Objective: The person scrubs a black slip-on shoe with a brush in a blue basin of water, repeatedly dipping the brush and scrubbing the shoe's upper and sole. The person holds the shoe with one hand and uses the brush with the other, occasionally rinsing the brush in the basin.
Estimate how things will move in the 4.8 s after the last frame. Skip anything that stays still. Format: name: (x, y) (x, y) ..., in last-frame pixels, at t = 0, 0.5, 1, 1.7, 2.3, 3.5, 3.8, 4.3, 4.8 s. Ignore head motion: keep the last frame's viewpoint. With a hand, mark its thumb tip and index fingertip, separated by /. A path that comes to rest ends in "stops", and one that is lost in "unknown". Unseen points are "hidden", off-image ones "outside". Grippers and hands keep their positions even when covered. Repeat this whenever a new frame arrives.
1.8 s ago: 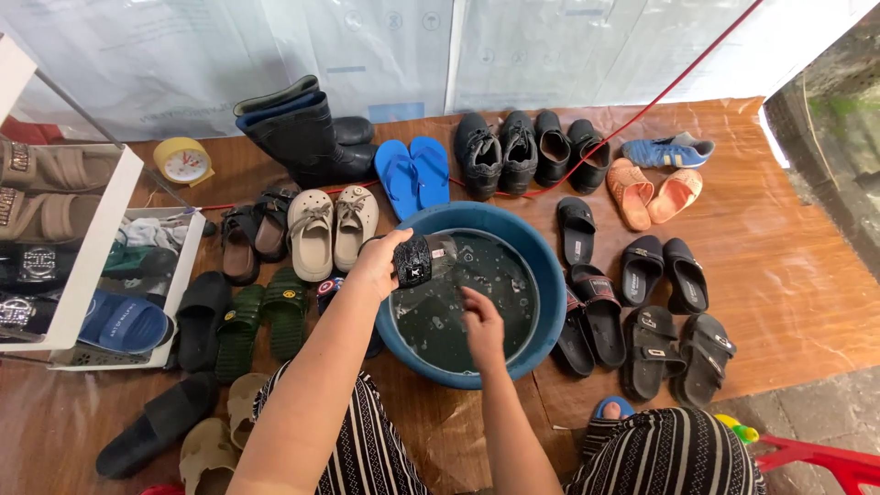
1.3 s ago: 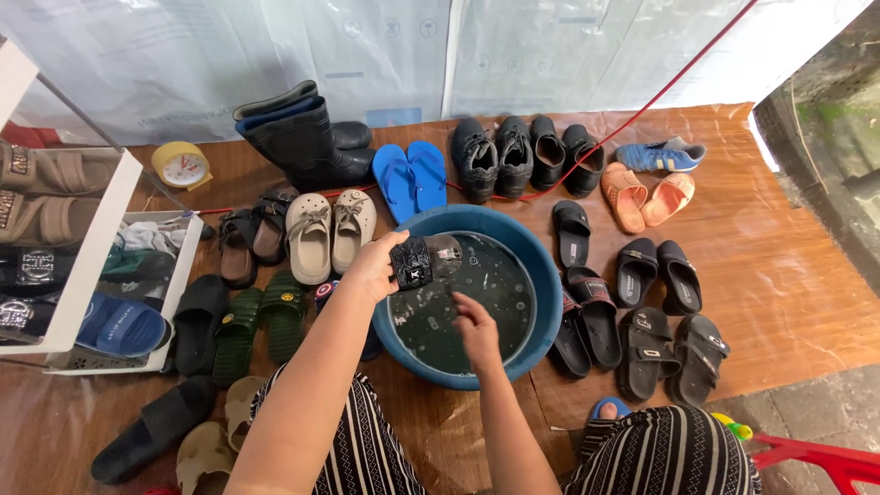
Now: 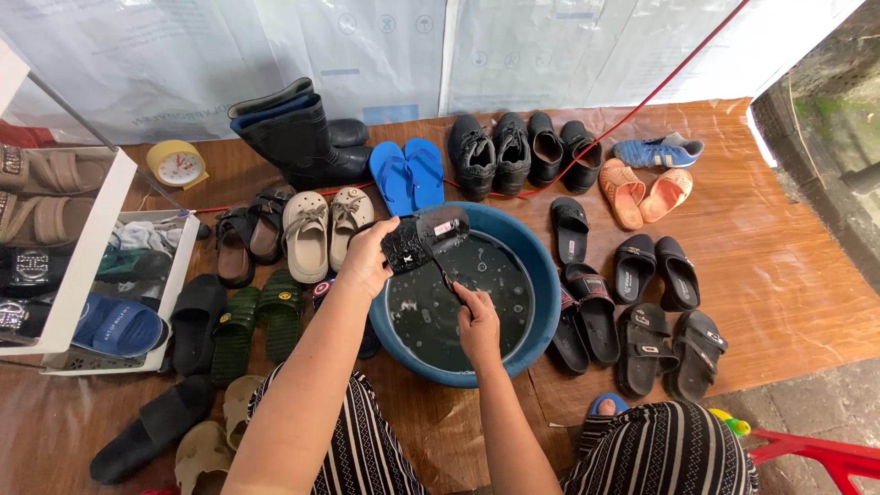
black slide sandal with patterned strap: (419, 239) (419, 239) (422, 246) (423, 256) (425, 263) (419, 272) stops
thin dark scrubbing brush: (448, 279) (446, 280) (480, 274) (474, 278) (452, 283) (468, 290) (456, 290) (443, 294) (442, 296)
left hand: (398, 222)/(393, 227) (394, 221)/(389, 225) (405, 222)/(399, 231) (413, 231)/(402, 238) (413, 240)/(401, 247) (423, 244)/(409, 252) (426, 243)/(417, 252) (418, 240)/(409, 251) (419, 238)/(407, 250)
right hand: (468, 308)/(456, 283) (463, 310)/(455, 284) (492, 309)/(489, 283) (481, 314)/(479, 285) (464, 313)/(461, 287) (477, 319)/(474, 296) (465, 315)/(459, 289) (450, 323)/(447, 297) (449, 325)/(445, 298)

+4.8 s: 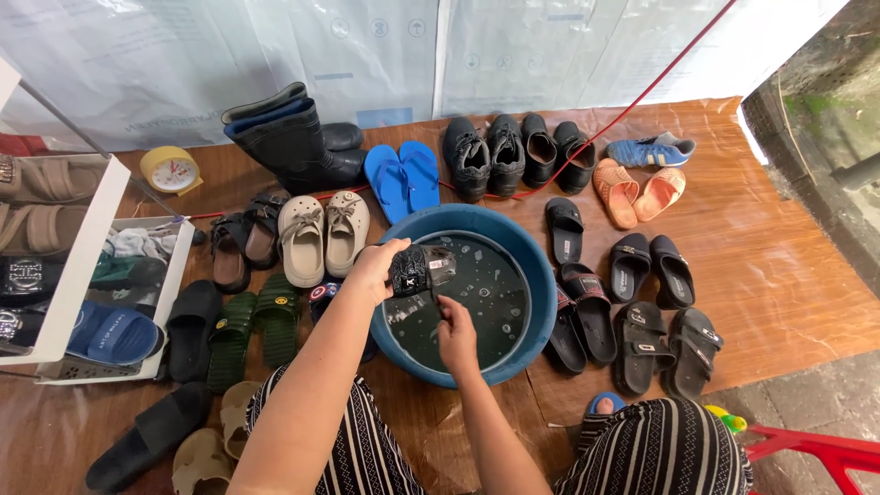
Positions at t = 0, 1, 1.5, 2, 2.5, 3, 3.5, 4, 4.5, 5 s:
black slide sandal with patterned strap: (414, 269) (407, 267) (409, 267) (414, 271) (414, 274) (409, 274) (412, 273) (407, 264) (411, 249) (411, 247)
thin dark scrubbing brush: (437, 296) (449, 293) (460, 296) (458, 295) (471, 315) (444, 306) (434, 308) (424, 302) (452, 290) (456, 297)
right hand: (445, 325)/(440, 298) (457, 330)/(454, 306) (468, 330)/(465, 305) (463, 329)/(461, 304) (469, 330)/(475, 312) (443, 321)/(449, 295) (433, 326)/(435, 296) (429, 329)/(427, 299) (455, 316)/(455, 286) (458, 323)/(460, 296)

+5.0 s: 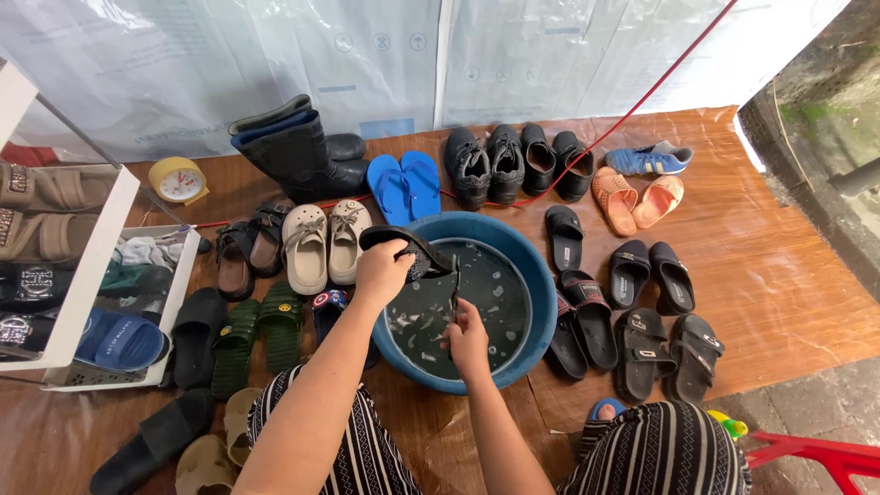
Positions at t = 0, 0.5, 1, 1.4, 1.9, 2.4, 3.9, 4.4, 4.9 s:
black slide sandal with patterned strap: (410, 252) (424, 280) (441, 288) (467, 266) (462, 274) (467, 282) (460, 268) (468, 279) (465, 281)
thin dark scrubbing brush: (454, 301) (439, 306) (437, 220) (407, 207) (415, 198) (422, 204) (444, 223) (443, 226) (446, 261)
left hand: (412, 253)/(406, 244) (419, 266)/(427, 269) (453, 230)/(457, 246) (422, 201)/(431, 210) (439, 214)/(431, 212) (440, 219)/(429, 219) (453, 238)/(435, 228) (448, 234)/(434, 230) (442, 258)/(431, 269)
right hand: (456, 326)/(458, 300) (437, 321)/(441, 293) (459, 285)/(458, 275) (468, 286)/(492, 278) (471, 289)/(473, 276) (502, 263)/(492, 273) (481, 293)/(491, 243) (490, 300)/(492, 249) (487, 304)/(492, 257)

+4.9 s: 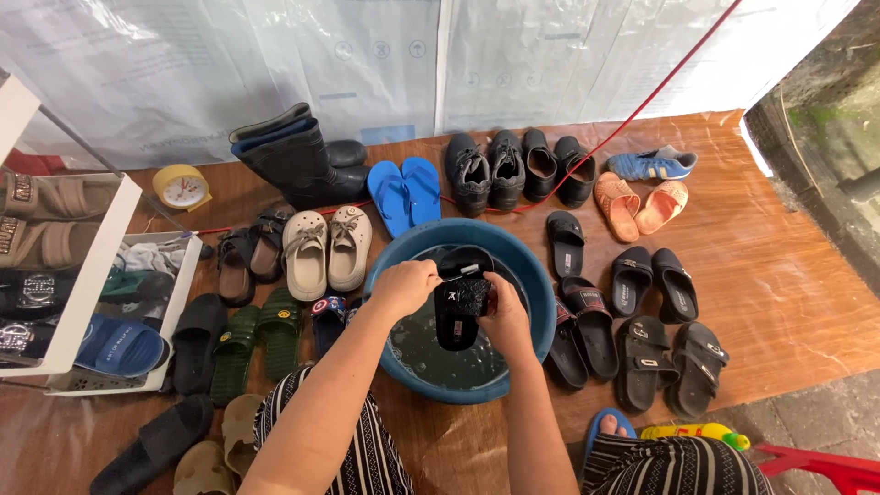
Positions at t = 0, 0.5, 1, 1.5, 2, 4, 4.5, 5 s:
black slide sandal with patterned strap: (461, 297) (456, 299) (452, 303) (456, 300) (459, 297) (485, 310) (460, 277) (456, 271)
thin dark scrubbing brush: (440, 279) (445, 267) (442, 267) (430, 267) (437, 271) hidden (406, 235) (455, 239)
left hand: (436, 275)/(425, 287) (443, 272)/(429, 272) (443, 267)/(425, 262) (434, 259)/(414, 259) (422, 265)/(407, 269) (607, 375)/(610, 310) (418, 257)/(408, 259) (447, 262)/(444, 257)
right hand: (483, 321)/(488, 273) (476, 322)/(482, 274) (474, 325)/(478, 277) (478, 323)/(485, 276) (478, 318)/(488, 274) (491, 308)/(491, 270) (499, 283)/(475, 237) (487, 282)/(485, 262)

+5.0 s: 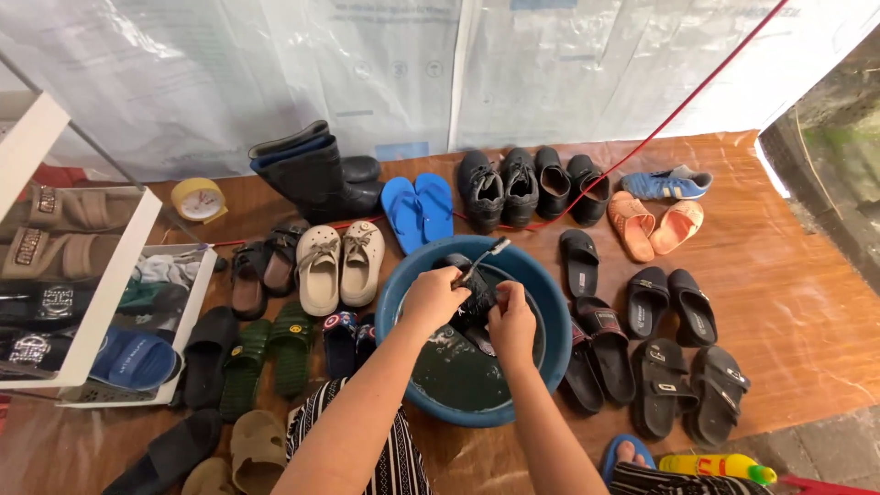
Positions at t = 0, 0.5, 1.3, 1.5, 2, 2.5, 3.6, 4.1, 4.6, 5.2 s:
black slide sandal with patterned strap: (472, 300) (474, 297) (486, 302) (485, 300) (484, 297) (494, 301) (480, 303) stops
thin dark scrubbing brush: (472, 268) (477, 271) (453, 295) (451, 276) (459, 283) (460, 294) (449, 287) (445, 279) (450, 286) (459, 304)
left hand: (463, 291)/(460, 285) (468, 289)/(466, 276) (443, 302)/(439, 302) (443, 287)/(434, 291) (451, 295)/(444, 296) (442, 300)/(433, 306) (438, 295)/(430, 296) (432, 289)/(424, 292) (440, 299)/(431, 300) (448, 308)/(439, 310)
right hand: (502, 312)/(501, 292) (495, 309)/(488, 311) (506, 311)/(508, 319) (504, 308)/(507, 318) (504, 308)/(507, 318) (511, 308)/(514, 320) (499, 309)/(500, 321) stops

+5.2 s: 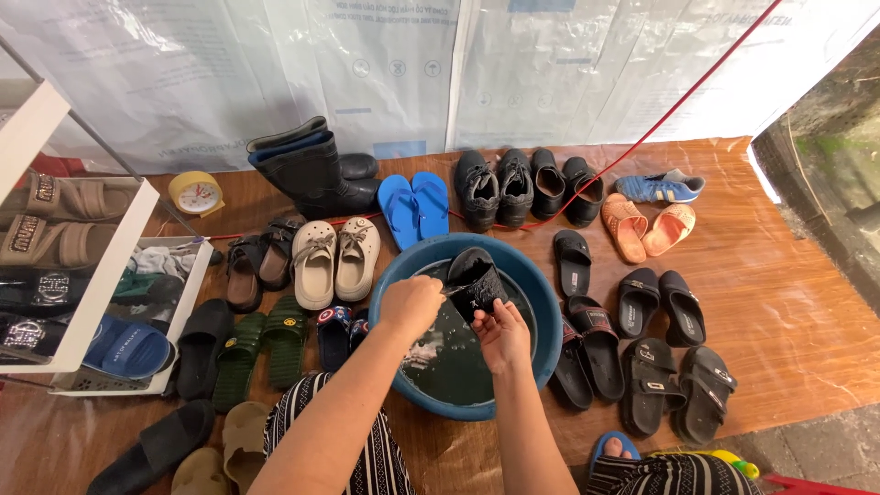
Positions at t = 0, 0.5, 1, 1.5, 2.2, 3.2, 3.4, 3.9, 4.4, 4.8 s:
black slide sandal with patterned strap: (477, 292) (481, 291) (486, 288) (493, 286) (481, 289) (498, 293) (494, 293) (483, 291) (472, 293) (468, 294)
thin dark scrubbing brush: (451, 292) (445, 286) (443, 288) (437, 287) (450, 268) (426, 328) (418, 296) (440, 277) stops
left hand: (440, 295)/(431, 297) (428, 291)/(420, 294) (427, 294)/(418, 301) (421, 293)/(415, 299) (440, 276)/(432, 277) (414, 328)/(411, 337) (409, 298)/(405, 311) (421, 289)/(415, 302) (430, 294)/(419, 304) (428, 294)/(418, 302)
right hand: (496, 299)/(496, 306) (501, 300)/(503, 309) (506, 299)/(509, 309) (512, 297)/(514, 308) (503, 299)/(503, 307) (513, 303)/(514, 313) (507, 303)/(511, 311) (497, 300)/(500, 311) (492, 301)/(493, 309) (489, 301)/(488, 307)

